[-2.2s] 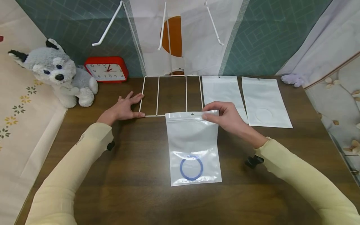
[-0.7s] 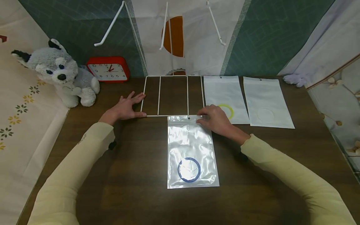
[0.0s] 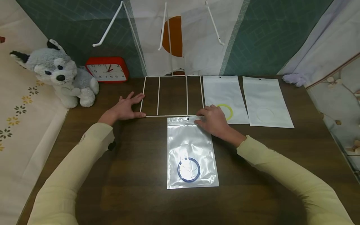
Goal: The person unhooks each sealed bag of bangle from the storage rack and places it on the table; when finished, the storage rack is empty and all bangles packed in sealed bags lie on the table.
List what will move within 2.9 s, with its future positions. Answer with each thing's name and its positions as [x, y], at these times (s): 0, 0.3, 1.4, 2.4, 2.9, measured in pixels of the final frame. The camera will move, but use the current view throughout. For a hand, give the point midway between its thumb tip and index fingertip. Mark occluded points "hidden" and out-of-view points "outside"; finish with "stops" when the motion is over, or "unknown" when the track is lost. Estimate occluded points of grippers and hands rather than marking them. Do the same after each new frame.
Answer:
right hand: [195, 119] [194, 119] [218, 99] [232, 35] [235, 5]

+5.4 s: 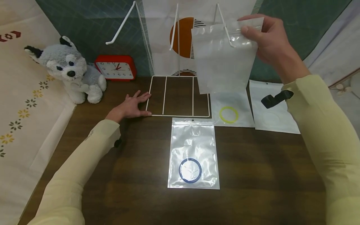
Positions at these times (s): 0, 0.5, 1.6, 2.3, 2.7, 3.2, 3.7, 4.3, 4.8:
sealed bag with white bangle: [225, 59] [229, 71] [241, 91] [255, 112] [266, 129] [275, 153] [255, 159] [250, 165] [249, 165]
right hand: [238, 24] [245, 35] [263, 58] [281, 87] [293, 109] [299, 126] [270, 127] [258, 131] [255, 132]

